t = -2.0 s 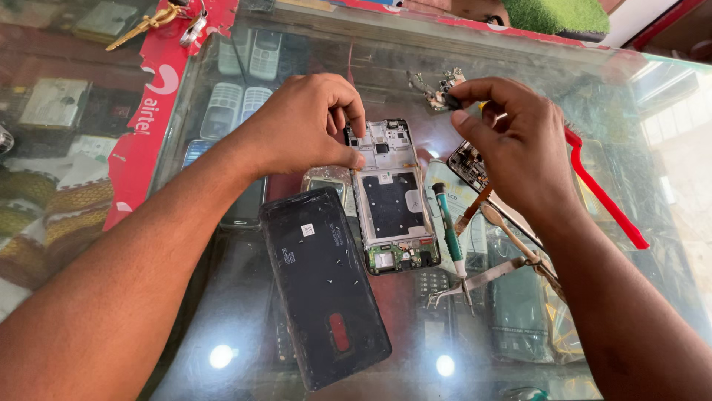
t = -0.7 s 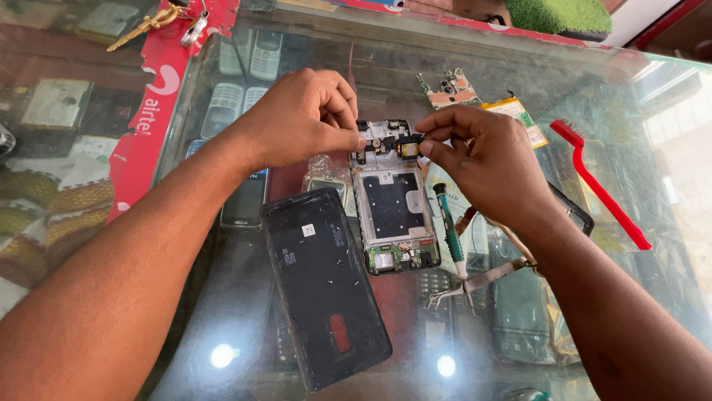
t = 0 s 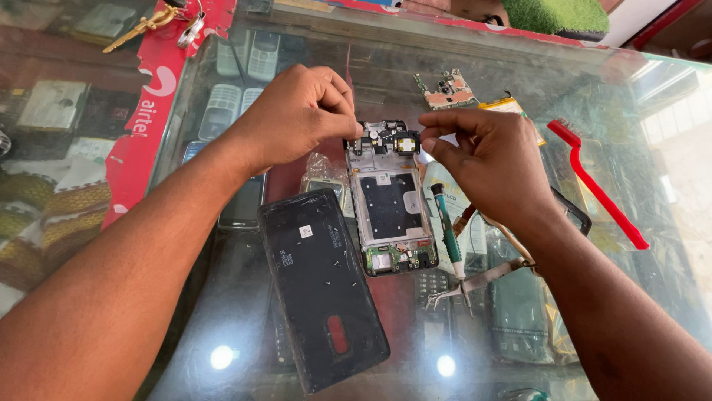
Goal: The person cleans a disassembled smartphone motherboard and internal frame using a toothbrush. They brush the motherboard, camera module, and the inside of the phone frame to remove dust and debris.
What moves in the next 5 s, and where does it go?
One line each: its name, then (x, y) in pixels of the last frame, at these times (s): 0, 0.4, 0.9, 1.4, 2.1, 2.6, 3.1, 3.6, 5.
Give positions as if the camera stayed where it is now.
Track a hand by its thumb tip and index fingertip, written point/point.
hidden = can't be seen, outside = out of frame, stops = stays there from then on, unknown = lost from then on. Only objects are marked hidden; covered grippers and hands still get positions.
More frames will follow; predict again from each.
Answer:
small black speaker module: (389, 143) (384, 153) (385, 148) (432, 108) (398, 153) (383, 155) (379, 157) stops
left hand: (356, 133)/(349, 137) (347, 145)/(339, 145) (354, 135)/(340, 135) (387, 84)/(389, 82) (371, 145)/(377, 137) (357, 149)/(362, 138) (359, 171)/(364, 145) (362, 170)/(358, 150) (357, 162)/(362, 143)
right hand: (429, 143)/(427, 116) (427, 163)/(416, 142) (431, 152)/(417, 133) (440, 124)/(440, 114) (420, 161)/(420, 127) (413, 162)/(404, 133) (415, 179)/(418, 159) (416, 187)/(424, 168) (421, 191)/(428, 171)

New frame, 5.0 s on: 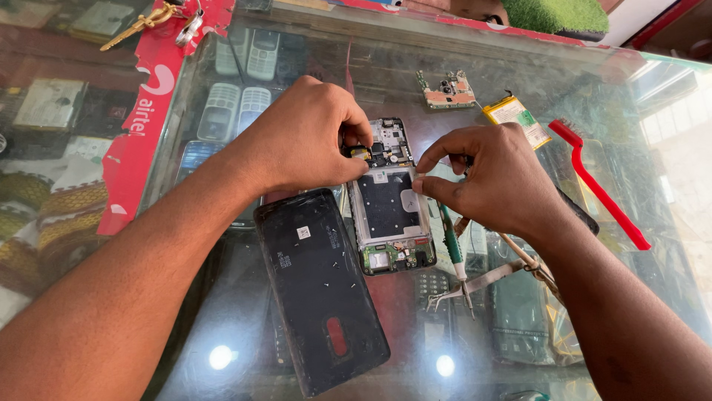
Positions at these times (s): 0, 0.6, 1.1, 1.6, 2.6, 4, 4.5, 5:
left hand: (356, 163)/(361, 144) (357, 166)/(360, 145) (353, 158)/(357, 142) (346, 186)/(349, 149) (343, 187)/(341, 142) (346, 187)/(344, 152) stops
right hand: (420, 191)/(427, 171) (419, 192)/(427, 171) (406, 182)/(393, 143) (397, 186)/(378, 160) (383, 171)/(378, 145) (384, 173)/(378, 148) (384, 174)/(375, 149) (397, 174)/(389, 153)

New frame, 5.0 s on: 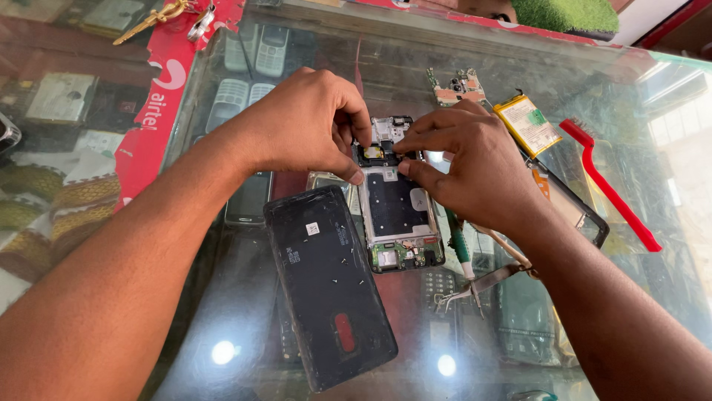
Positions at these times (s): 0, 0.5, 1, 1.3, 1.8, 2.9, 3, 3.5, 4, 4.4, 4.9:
small black speaker module: (382, 154) (383, 154) (383, 154) (382, 154) (383, 153) (401, 191) stops
smartphone motherboard with camera: (457, 89) (457, 89) (457, 89) (457, 89) (457, 89) (453, 93) (452, 101) (470, 112) (450, 123) (465, 92) (408, 149)
left hand: (352, 182)/(354, 148) (359, 170)/(365, 140) (356, 157)/(363, 140) (357, 158)/(365, 139) (357, 158)/(362, 139) (359, 147)/(363, 114) (359, 149)/(363, 116) (370, 145)/(374, 112) (418, 136)/(423, 112) (413, 112)/(420, 87) (394, 126)/(402, 104)
right hand: (405, 170)/(397, 149) (403, 168)/(395, 149) (403, 168)/(396, 151) (403, 168)/(395, 151) (405, 167)/(398, 150) (454, 125)/(451, 94) (452, 124)/(450, 99) (499, 87)/(492, 86) (482, 137)/(471, 97) (459, 181)/(447, 152) (476, 221)/(449, 153)

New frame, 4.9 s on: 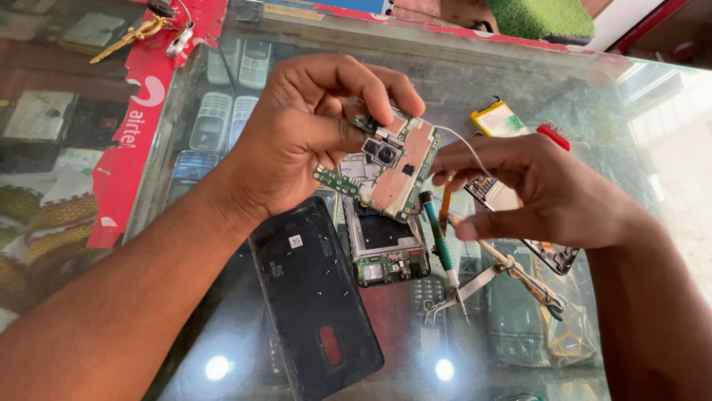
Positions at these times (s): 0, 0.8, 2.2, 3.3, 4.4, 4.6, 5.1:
smartphone motherboard with camera: (387, 163) (406, 136) (421, 134) (432, 132) (416, 138) (416, 144) (412, 149)
worn beige toothbrush: (505, 263) (505, 263) (505, 263) (505, 263) (505, 263) (484, 235) (542, 136)
left hand: (373, 140)/(378, 120) (353, 69)/(403, 61) (411, 149)/(423, 115) (410, 148)/(422, 118) (398, 151)/(409, 129) (400, 161)/(410, 135) (406, 164)/(405, 142)
right hand: (457, 229)/(430, 163) (460, 134)/(446, 134) (461, 144)/(449, 123) (475, 142)/(463, 124) (557, 155)/(558, 142) (482, 252)/(489, 224) (529, 149)/(540, 107)

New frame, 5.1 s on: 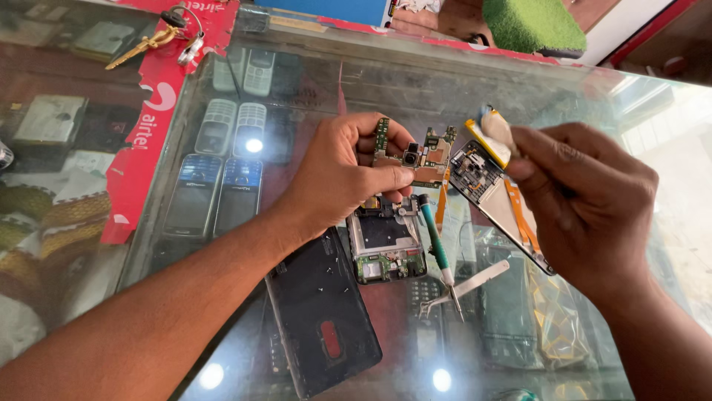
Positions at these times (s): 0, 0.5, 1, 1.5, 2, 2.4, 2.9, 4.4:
smartphone motherboard with camera: (414, 159) (418, 144) (420, 147) (416, 144) (412, 146) (410, 147) (411, 150) (423, 137)
worn beige toothbrush: (528, 148) (499, 166) (491, 168) (500, 156) (489, 174) (489, 173) (482, 176) (467, 193)
left hand: (409, 173)/(408, 153) (411, 167)/(415, 106) (414, 165)/(418, 114) (412, 161)/(409, 108) (409, 163)/(407, 112) (408, 160)/(405, 114) (409, 166)/(404, 132) (385, 145)/(404, 126)
right hand: (518, 160)/(526, 123) (511, 190)/(515, 148) (508, 186)/(502, 156) (505, 173)/(504, 138) (498, 188)/(493, 158) (496, 191)/(490, 161) (491, 193)/(482, 166) (481, 209)/(471, 180)

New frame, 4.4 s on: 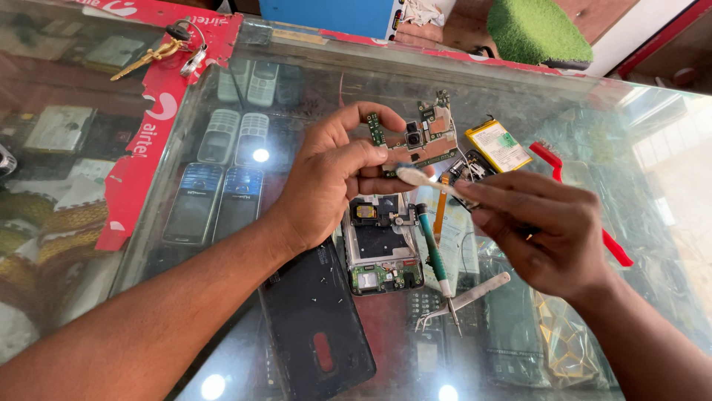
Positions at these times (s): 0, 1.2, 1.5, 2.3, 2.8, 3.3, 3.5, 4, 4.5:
smartphone motherboard with camera: (417, 139) (425, 138) (429, 134) (434, 137) (435, 131) (426, 128) (425, 124) stops
worn beige toothbrush: (462, 196) (463, 192) (470, 178) (466, 188) (467, 182) (499, 170) (492, 167) (452, 182) (452, 183)
left hand: (379, 147)/(399, 128) (386, 142)/(407, 135) (383, 139)/(407, 131) (389, 137)/(415, 136) (385, 132)/(409, 132) (380, 130)/(402, 127) stops
right hand: (478, 213)/(467, 183) (477, 203)/(466, 174) (481, 199)/(471, 167) (484, 202)/(472, 176) (477, 204)/(468, 175) (540, 193)/(505, 167) (515, 187)/(493, 160) (473, 208)/(460, 175) (477, 206)/(460, 175)

